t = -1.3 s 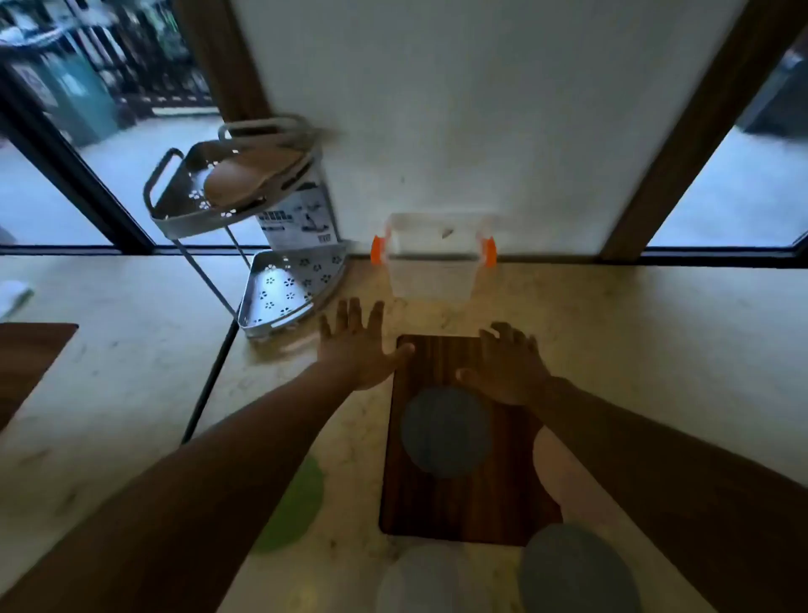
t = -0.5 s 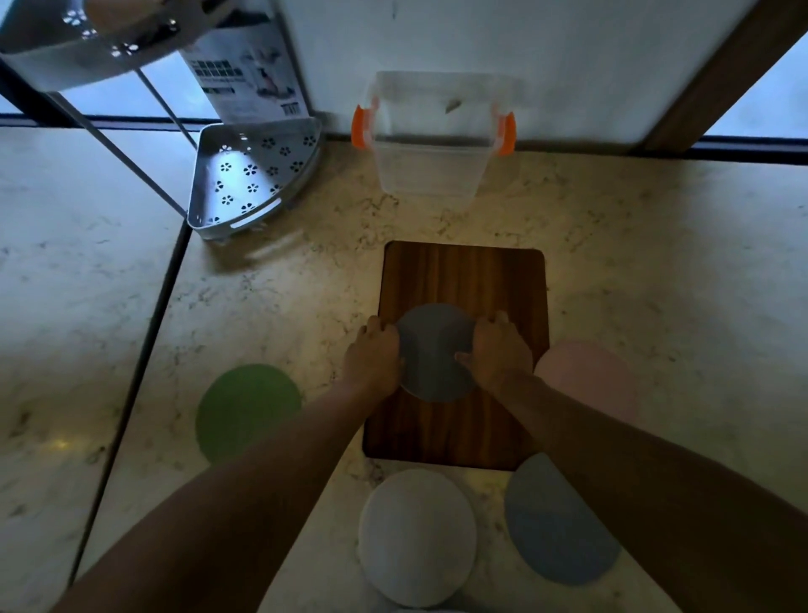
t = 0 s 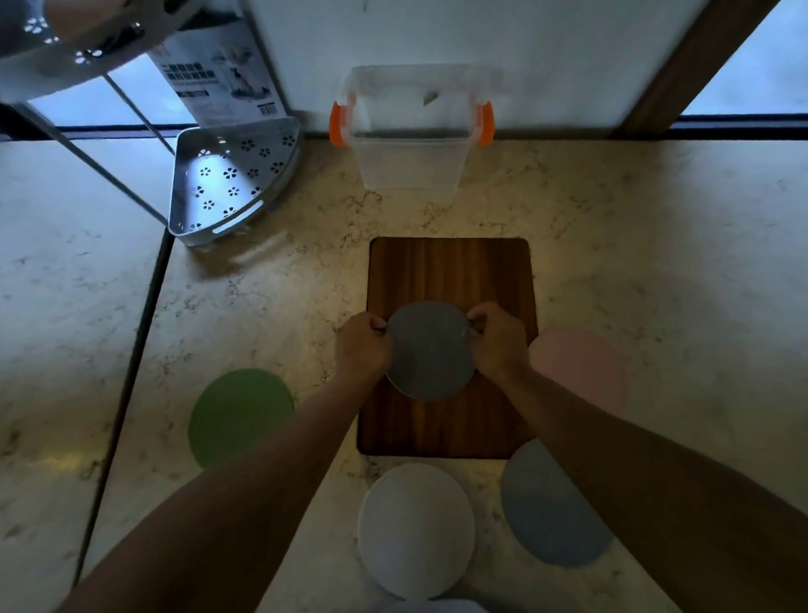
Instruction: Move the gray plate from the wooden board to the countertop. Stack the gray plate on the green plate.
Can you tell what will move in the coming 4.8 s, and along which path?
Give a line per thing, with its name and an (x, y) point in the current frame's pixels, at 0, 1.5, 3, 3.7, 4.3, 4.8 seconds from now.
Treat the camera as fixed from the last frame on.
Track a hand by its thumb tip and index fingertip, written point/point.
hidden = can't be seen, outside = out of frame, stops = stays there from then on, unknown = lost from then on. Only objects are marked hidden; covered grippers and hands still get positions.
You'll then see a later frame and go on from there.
dark gray round plate: (431, 350) (580, 377) (560, 523) (563, 532) (558, 529) (437, 526)
left hand: (389, 331)/(390, 328) (536, 349)/(530, 346) (511, 480)/(507, 467) (516, 484)/(510, 485) (510, 483)/(511, 477) (382, 500)/(377, 492)
right hand: (467, 329)/(474, 316) (627, 365)/(623, 370) (610, 523)/(614, 519) (621, 530)/(616, 529) (613, 521)/(612, 530) (489, 509)/(488, 513)

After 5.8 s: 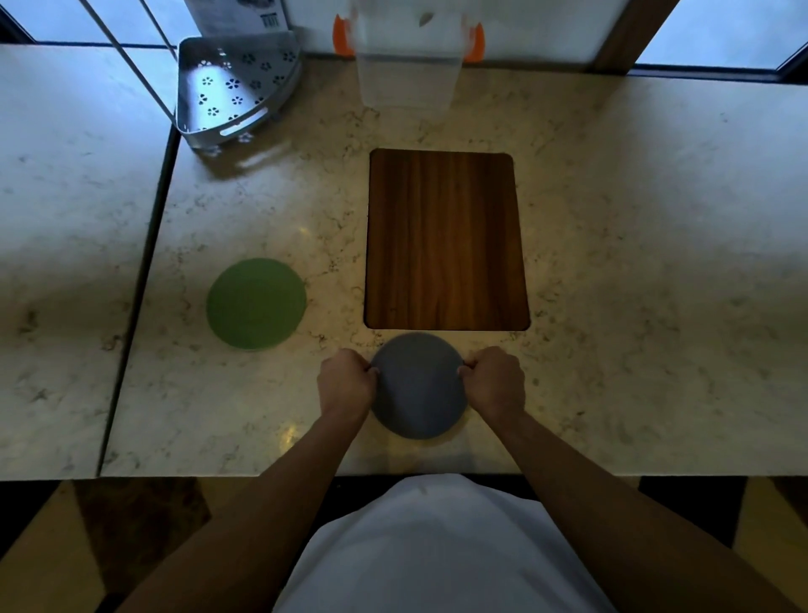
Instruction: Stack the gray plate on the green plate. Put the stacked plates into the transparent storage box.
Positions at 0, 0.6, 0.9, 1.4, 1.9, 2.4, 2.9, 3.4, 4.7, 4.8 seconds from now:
dark gray round plate: (418, 386) (418, 384) (365, 345) (259, 299) (255, 301) (256, 301) (254, 301) (253, 302) outside outside
left hand: (373, 366)/(376, 381) (369, 368)/(368, 364) (320, 345)/(320, 344) (214, 298)/(211, 296) (205, 295)/(208, 296) (202, 296)/(208, 300) (203, 303)/(211, 307) (204, 299)/(206, 303) outside outside
right hand: (462, 363)/(465, 369) (457, 358)/(456, 363) (399, 315)/(399, 317) (293, 267)/(293, 270) (289, 272)/(294, 276) (291, 272)/(297, 275) (297, 277)/(298, 285) (295, 284)/(297, 290) outside outside

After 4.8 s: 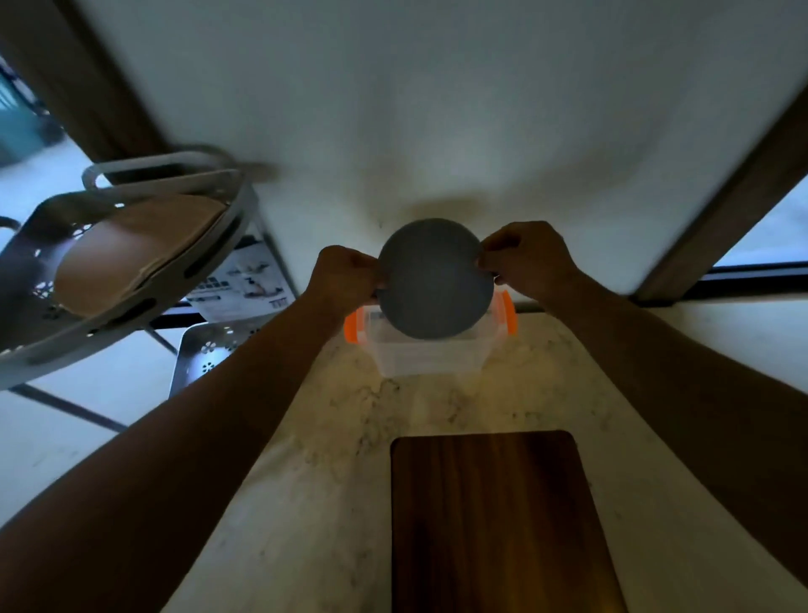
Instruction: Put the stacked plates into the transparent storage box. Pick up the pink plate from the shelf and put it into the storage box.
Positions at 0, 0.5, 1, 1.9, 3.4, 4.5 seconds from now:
dark gray round plate: (434, 278) (425, 294) (427, 296) (403, 314) (403, 314) hidden
pink lettered plate stack with hanging tabs: (133, 252) (133, 252) (133, 252) (133, 252) (145, 165) (428, 266)
left hand: (382, 288)/(385, 277) (375, 293)/(383, 286) (377, 286)/(379, 287) (311, 326)/(306, 302) outside (378, 209)/(386, 193)
right hand: (480, 262)/(479, 253) (469, 290)/(465, 283) (472, 278)/(469, 278) (332, 269)/(331, 276) outside/(27, 60) (498, 227)/(491, 220)

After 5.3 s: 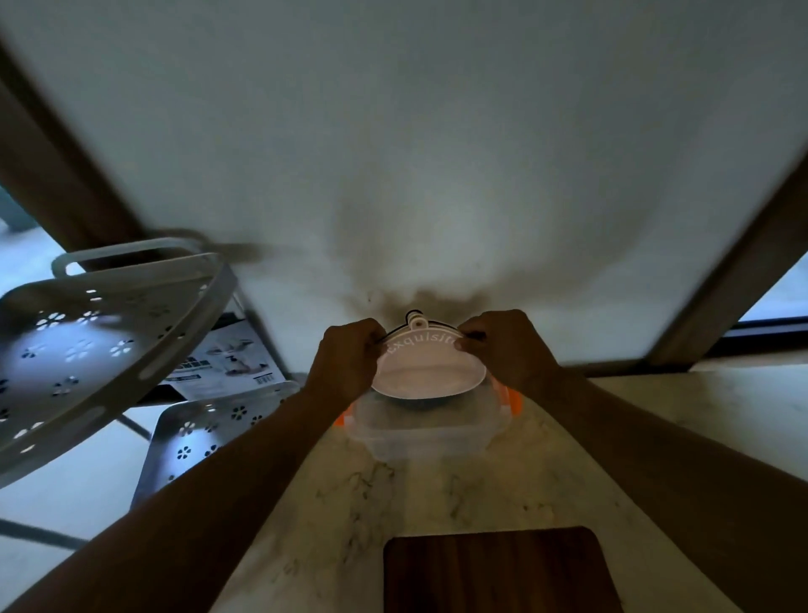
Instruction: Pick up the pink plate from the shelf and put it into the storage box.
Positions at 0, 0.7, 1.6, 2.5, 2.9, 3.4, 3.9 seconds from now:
pink lettered plate stack with hanging tabs: (427, 363) (426, 374) (426, 379) (426, 368) (425, 371) stops
left hand: (377, 343)/(383, 344) (381, 343)/(386, 343) (393, 358)/(390, 345) (391, 347)/(392, 336) stops

